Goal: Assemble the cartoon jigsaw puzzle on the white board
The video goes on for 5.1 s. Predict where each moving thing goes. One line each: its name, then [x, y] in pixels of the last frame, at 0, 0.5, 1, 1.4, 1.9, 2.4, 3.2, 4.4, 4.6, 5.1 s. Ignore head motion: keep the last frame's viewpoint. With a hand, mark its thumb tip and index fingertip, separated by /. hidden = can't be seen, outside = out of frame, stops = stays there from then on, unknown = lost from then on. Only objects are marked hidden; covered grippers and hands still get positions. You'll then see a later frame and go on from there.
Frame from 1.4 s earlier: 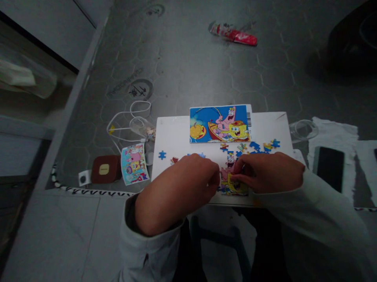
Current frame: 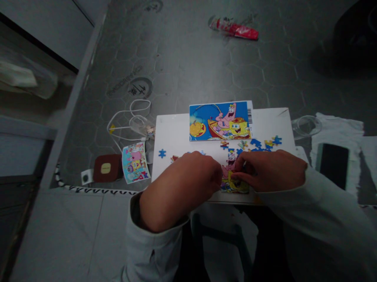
left hand: [211, 180]/[215, 185] [207, 177]/[216, 182] [208, 179]/[217, 183] [211, 176]/[213, 184] [217, 174]/[212, 180] [214, 176]/[209, 178] [212, 174]/[209, 175] [208, 150]/[207, 154] [202, 147]/[202, 151] [204, 147]/[199, 154]
right hand: [235, 172]/[240, 170] [235, 172]/[240, 170] [235, 172]/[240, 170] [234, 171]/[240, 171] [234, 172]/[240, 170] [233, 171]/[240, 171] [232, 172]/[239, 171] [233, 174]/[239, 173] [238, 170]/[246, 168] [280, 158]/[285, 155]

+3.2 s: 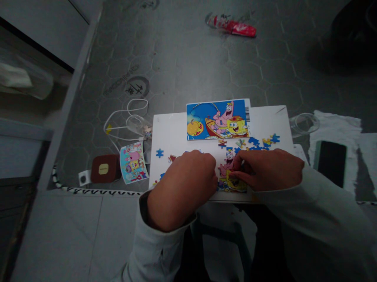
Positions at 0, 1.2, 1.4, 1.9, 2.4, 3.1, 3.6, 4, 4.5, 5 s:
small blue jigsaw piece: hidden hidden hidden hidden hidden [267, 165] [279, 158] stops
left hand: [211, 173]/[207, 175] [206, 149]/[205, 153] [200, 147]/[200, 150] [202, 147]/[197, 154] [204, 148]/[199, 155] [204, 149]/[200, 155] [203, 150]/[200, 153] stops
right hand: [231, 171]/[238, 170] [231, 173]/[237, 171] [236, 169]/[244, 166] [278, 157]/[282, 153] [283, 173]/[291, 171] [275, 166]/[280, 163] [283, 161]/[278, 156] [278, 161]/[286, 161] [279, 162]/[285, 159] [286, 159]/[277, 154]

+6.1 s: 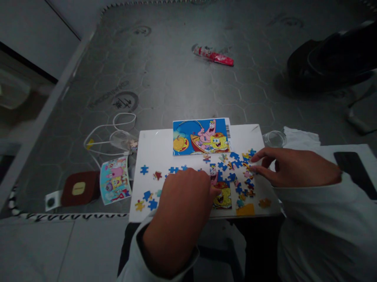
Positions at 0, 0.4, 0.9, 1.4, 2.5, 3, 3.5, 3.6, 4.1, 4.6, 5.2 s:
left hand: [212, 187]/[198, 195] [208, 187]/[197, 192] [205, 185]/[199, 191] [206, 183]/[195, 190] [206, 183]/[193, 190] [204, 183]/[190, 194] stops
right hand: [251, 165]/[252, 162] [236, 166]/[234, 161] [226, 168]/[220, 161] [237, 170]/[230, 163] [240, 171]/[235, 165] [246, 179]/[242, 175] [251, 171]/[253, 165] [249, 171]/[252, 165] [256, 167]/[252, 160] [254, 169]/[247, 160] [259, 159]/[258, 154]

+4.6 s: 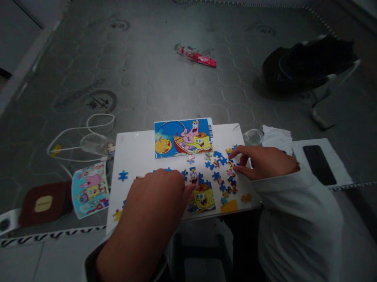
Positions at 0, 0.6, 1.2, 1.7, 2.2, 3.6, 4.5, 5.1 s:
left hand: [189, 183]/[177, 194] [188, 182]/[177, 195] [189, 182]/[175, 193] [189, 182]/[176, 194] [188, 183]/[176, 194] [185, 182]/[173, 192] [180, 180]/[168, 191] [177, 178]/[165, 188]
right hand: [237, 167]/[230, 158] [240, 157]/[239, 152] [239, 149]/[237, 145] [236, 148]/[236, 145] [235, 149]/[236, 147] [235, 151]/[239, 152] [233, 165]/[233, 158] [233, 165]/[236, 160]

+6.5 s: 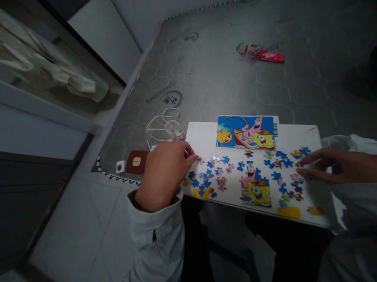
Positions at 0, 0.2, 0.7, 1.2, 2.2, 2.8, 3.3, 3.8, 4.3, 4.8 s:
left hand: [195, 157]/[191, 158] [191, 160]/[189, 161] [186, 165]/[185, 164] [190, 178]/[190, 177] [201, 218]/[205, 195] [205, 213]/[207, 193] [269, 243]/[263, 246] [215, 138]/[220, 142] [223, 154]/[229, 154] [222, 167]/[230, 159]
right hand: [296, 170]/[307, 164] [294, 167]/[302, 163] [305, 164]/[309, 164] [303, 167]/[309, 164] [320, 169]/[316, 162] [325, 168]/[318, 160] [320, 168]/[314, 163] [302, 168]/[304, 158] unknown

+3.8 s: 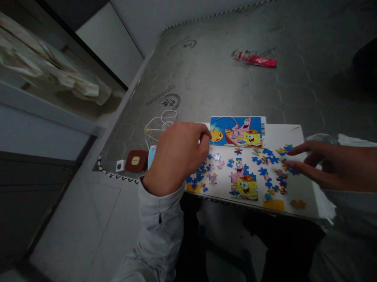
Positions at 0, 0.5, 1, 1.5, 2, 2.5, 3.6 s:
assembled SpongeBob puzzle section: [243, 184] [243, 184] [243, 184] [243, 184] [243, 186] [248, 193] [247, 192]
left hand: [203, 137]/[209, 141] [214, 153]/[219, 152] [213, 165]/[221, 158] [213, 162]/[218, 162] [214, 159]/[217, 161] [222, 158]/[223, 160] [230, 164]/[233, 168]

